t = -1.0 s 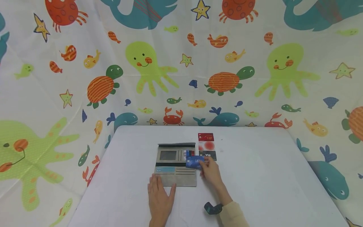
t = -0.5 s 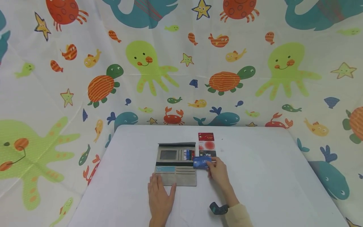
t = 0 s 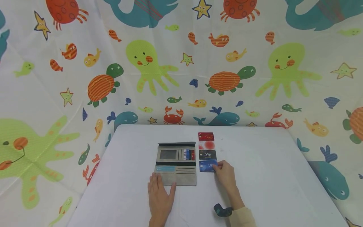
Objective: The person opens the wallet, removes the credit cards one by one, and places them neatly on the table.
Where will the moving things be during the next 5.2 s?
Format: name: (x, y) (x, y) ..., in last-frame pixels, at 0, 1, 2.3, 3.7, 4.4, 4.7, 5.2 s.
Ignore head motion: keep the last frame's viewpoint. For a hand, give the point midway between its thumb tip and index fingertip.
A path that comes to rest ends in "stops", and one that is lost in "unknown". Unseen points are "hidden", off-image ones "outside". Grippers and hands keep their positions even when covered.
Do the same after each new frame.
right hand: (213, 167) (213, 166) (182, 167) (170, 167) stops

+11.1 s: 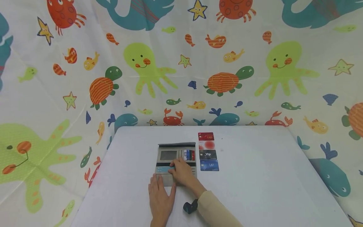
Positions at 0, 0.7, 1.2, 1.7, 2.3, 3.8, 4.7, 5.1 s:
light blue VIP card: (164, 170) (165, 170) (165, 169) (165, 169) (165, 169) (169, 157) (179, 171) (187, 175)
right hand: (166, 170) (167, 169) (167, 169) (167, 169) (168, 167) (172, 159) (182, 171) (191, 175)

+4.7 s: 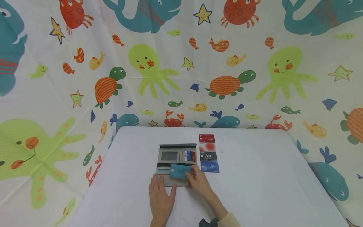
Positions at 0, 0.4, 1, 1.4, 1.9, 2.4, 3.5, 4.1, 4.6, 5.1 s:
light blue VIP card: (180, 172) (188, 175) (197, 177) (199, 177) (200, 177) (200, 177) (211, 178) (211, 178) (216, 177) (216, 177)
right hand: (183, 172) (192, 176) (199, 179) (201, 179) (202, 179) (202, 179) (217, 182) (217, 182) (213, 177) (195, 169)

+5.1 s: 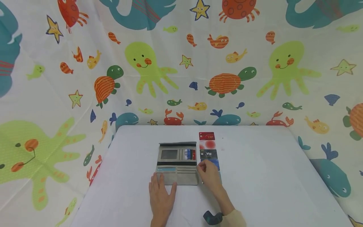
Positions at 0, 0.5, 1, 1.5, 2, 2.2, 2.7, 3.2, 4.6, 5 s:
right hand: (195, 168) (186, 169) (185, 169) stops

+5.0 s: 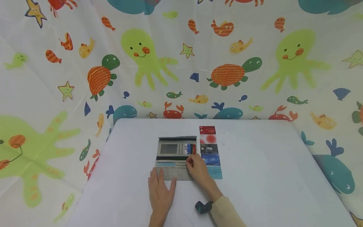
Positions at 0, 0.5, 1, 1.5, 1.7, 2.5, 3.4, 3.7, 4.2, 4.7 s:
right hand: (183, 164) (182, 162) (171, 165) (166, 167) stops

